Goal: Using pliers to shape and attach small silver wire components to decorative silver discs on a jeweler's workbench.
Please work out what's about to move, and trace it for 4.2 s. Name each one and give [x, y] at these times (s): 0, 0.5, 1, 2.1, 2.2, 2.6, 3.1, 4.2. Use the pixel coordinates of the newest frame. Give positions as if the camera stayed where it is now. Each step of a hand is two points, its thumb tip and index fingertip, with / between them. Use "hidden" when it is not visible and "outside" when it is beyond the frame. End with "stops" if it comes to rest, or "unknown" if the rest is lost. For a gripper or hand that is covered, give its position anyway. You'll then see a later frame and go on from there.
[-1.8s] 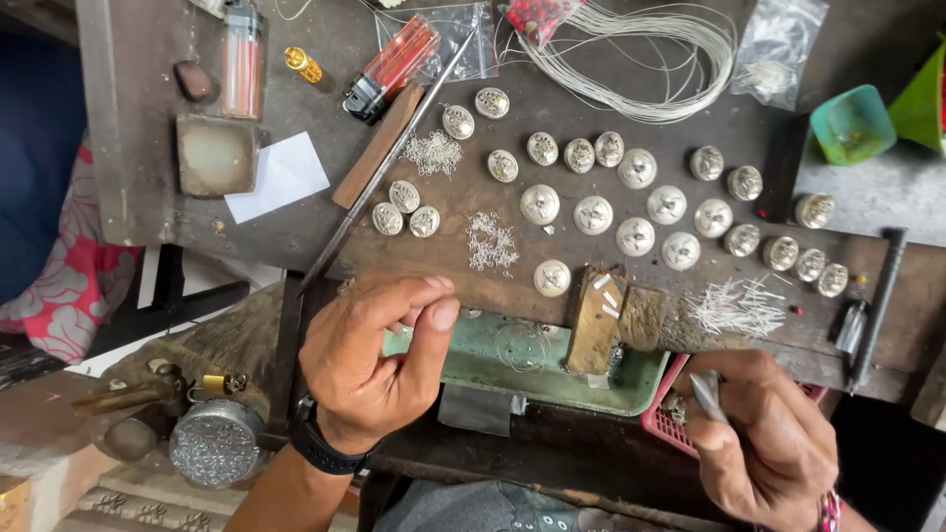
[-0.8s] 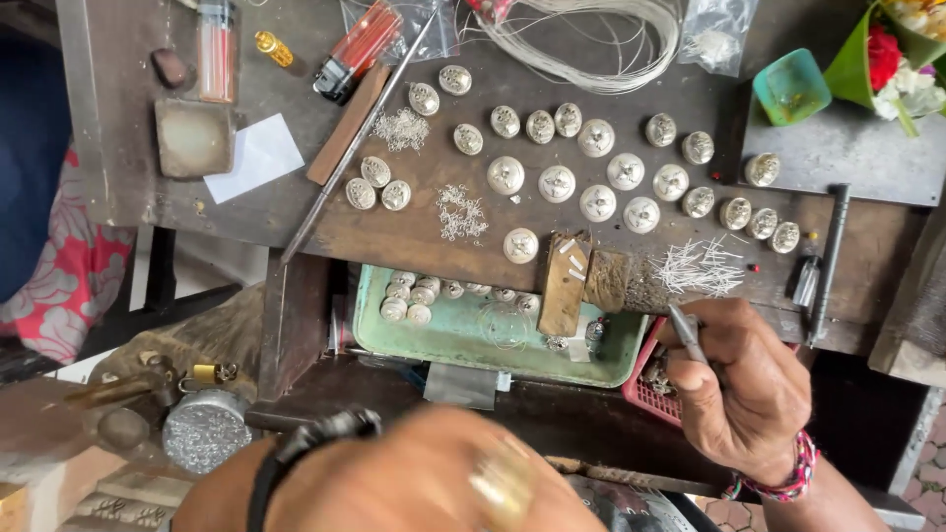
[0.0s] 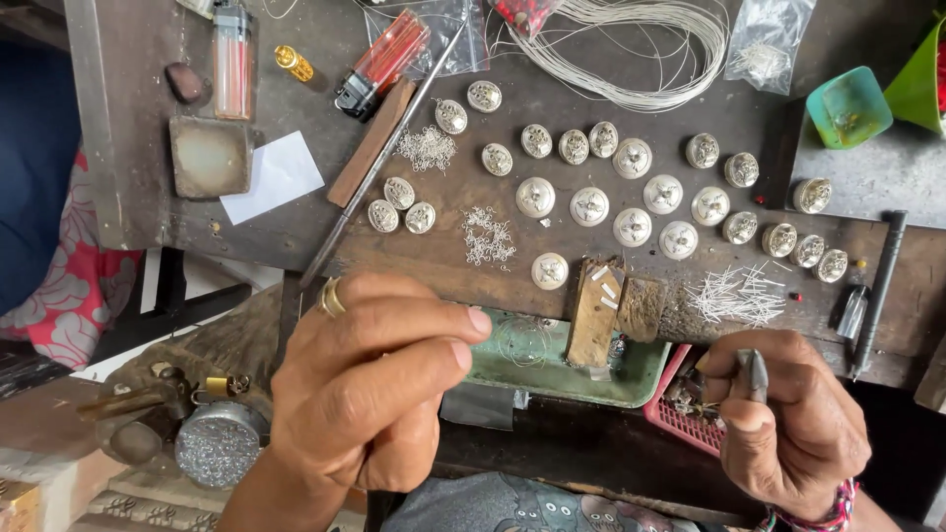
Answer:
small steel pliers: [755, 377] [924, 348] [849, 335] [755, 286] [751, 289] [797, 291] [802, 443] [637, 418]
short silver wire piece: hidden hidden hidden hidden hidden hidden [672, 414] [607, 376]
left hand: [418, 346]/[456, 357] [528, 379]/[519, 372] [552, 379]/[558, 381] [583, 393]/[595, 384] [587, 394]/[596, 388] [593, 376]/[598, 387] [683, 441]/[696, 404] [600, 385]/[615, 372]
right hand: [746, 405]/[725, 397] [918, 391]/[854, 404] [786, 327]/[845, 360] [779, 299]/[796, 313] [777, 300]/[793, 311] [772, 303]/[808, 311] [705, 430]/[733, 447] [680, 438]/[679, 471]

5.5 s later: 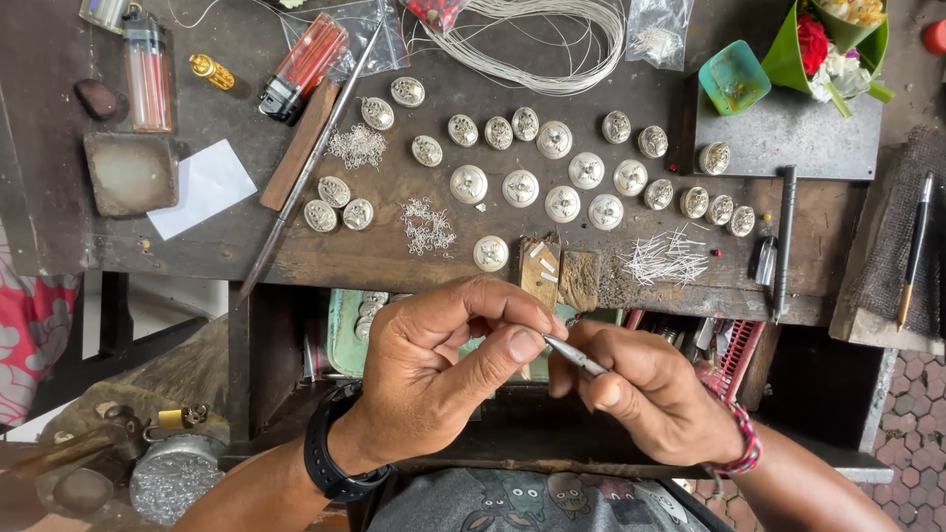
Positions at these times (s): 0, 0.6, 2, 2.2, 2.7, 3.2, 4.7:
small steel pliers: [582, 361] [593, 367] [587, 358] [584, 352] [577, 342] [581, 350] [600, 352]
left hand: [532, 337]/[540, 330] [546, 347]/[550, 338] [540, 342]/[550, 326] [538, 333]/[548, 320] [537, 332]/[545, 317] [535, 329]/[548, 322] [559, 331]/[566, 316]
right hand: [606, 388]/[606, 410] [623, 393]/[612, 424] [604, 390]/[612, 398] [590, 379]/[601, 369] [577, 367]/[597, 349] [599, 381]/[608, 382] [630, 377]/[631, 384]

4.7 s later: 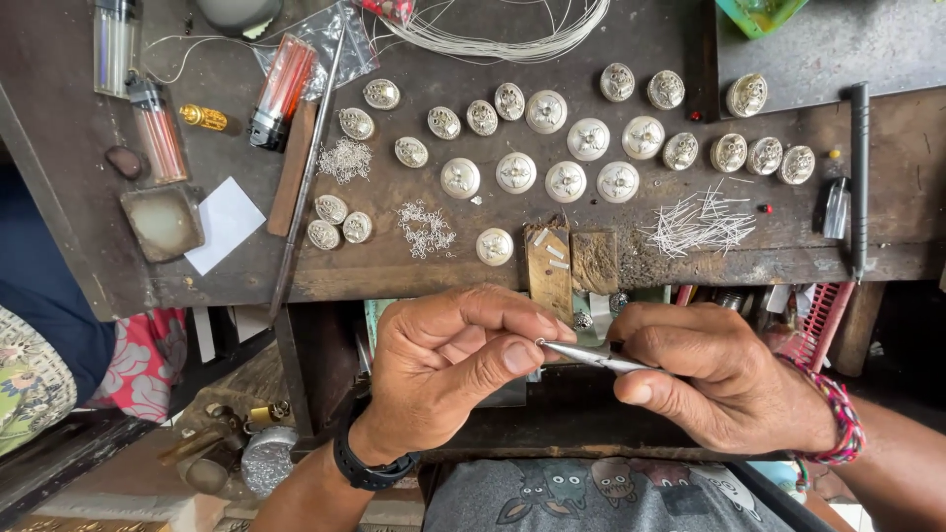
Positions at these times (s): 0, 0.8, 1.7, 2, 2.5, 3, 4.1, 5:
small steel pliers: [600, 361] [590, 363] [590, 363] [585, 348] [567, 363] [571, 362] [583, 371] [564, 370]
short silver wire piece: [540, 341] [531, 344] [531, 344] [526, 326] [514, 340] stops
left hand: [536, 350]/[544, 333] [515, 340]/[541, 334] [516, 338]/[540, 337] [515, 332]/[526, 324] [499, 329]/[517, 331] [498, 333]/[516, 335] [502, 336]/[500, 335] [492, 340]/[492, 333]
right hand: [628, 392]/[642, 391] [614, 394]/[623, 392] [614, 393]/[626, 391] [601, 378]/[610, 361] [600, 393]/[567, 417] [605, 392]/[595, 428] [620, 387]/[650, 426] [585, 407]/[596, 431]

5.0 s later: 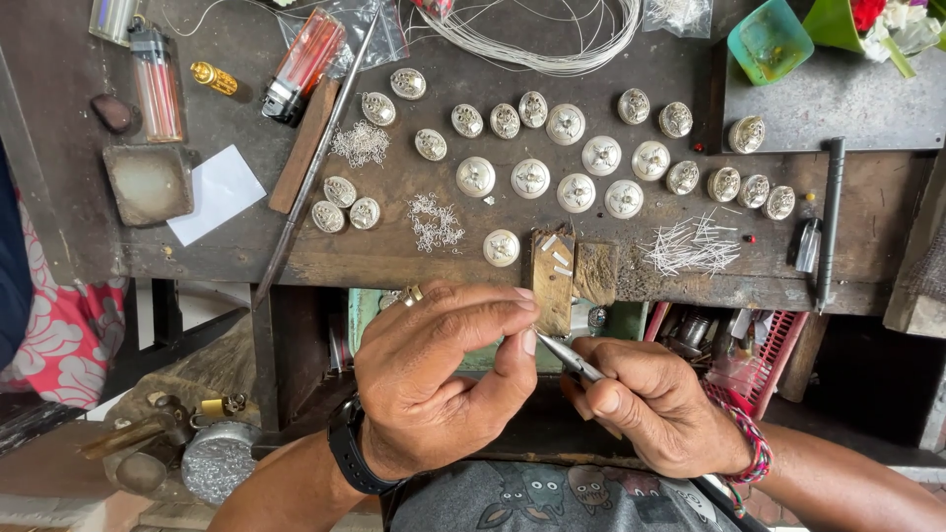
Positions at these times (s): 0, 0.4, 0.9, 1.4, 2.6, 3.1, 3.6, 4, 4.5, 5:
small steel pliers: [576, 362] [573, 357] [572, 352] [583, 337] [608, 324] [577, 328] stops
short silver wire piece: [537, 332] [529, 325] [531, 321] [533, 320] hidden [536, 300] [540, 299] [541, 300] [537, 299] [534, 304]
left hand: [525, 322]/[529, 314] [514, 318]/[535, 319] [518, 311]/[531, 317] [514, 302]/[529, 315] [560, 315]/[565, 311] [532, 306]/[540, 298] [531, 299]/[545, 297] [532, 299]/[543, 300] stops
right hand: [602, 395]/[600, 424] [606, 382]/[595, 432] [603, 377]/[608, 414] [593, 367]/[609, 340] [629, 358]/[632, 341] [597, 361]/[605, 343] [604, 358]/[604, 354] [603, 358]/[601, 361] [602, 358]/[600, 357] [597, 362]/[604, 350]

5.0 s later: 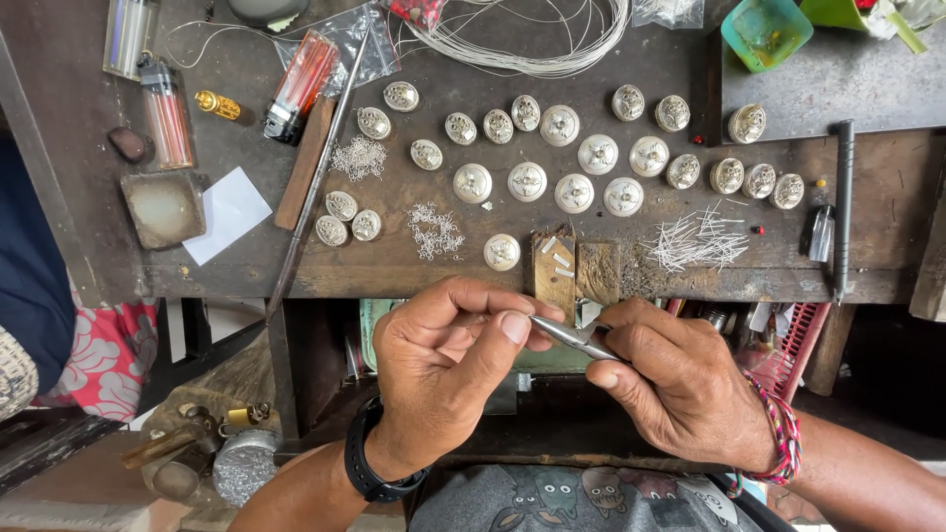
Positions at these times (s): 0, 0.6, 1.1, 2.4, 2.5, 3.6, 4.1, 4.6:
small steel pliers: [581, 341] [591, 348] [595, 355] [585, 345] [585, 345] [588, 349] [671, 375] [747, 409]
short silver wire piece: [531, 316] [541, 322] [545, 332] [533, 322] [532, 322] hidden hidden hidden
left hand: [519, 318]/[533, 316] [544, 332]/[552, 309] [546, 341]/[540, 327] [522, 320]/[529, 327] [523, 320]/[530, 326] [511, 324]/[519, 320] [410, 282]/[414, 291] [408, 291]/[411, 282]
right hand: [600, 372]/[608, 358] [624, 381]/[616, 376] [627, 392]/[596, 377] [610, 380]/[613, 358] [609, 378]/[611, 363] [607, 387]/[600, 380] [681, 438]/[670, 417] [762, 488]/[737, 450]

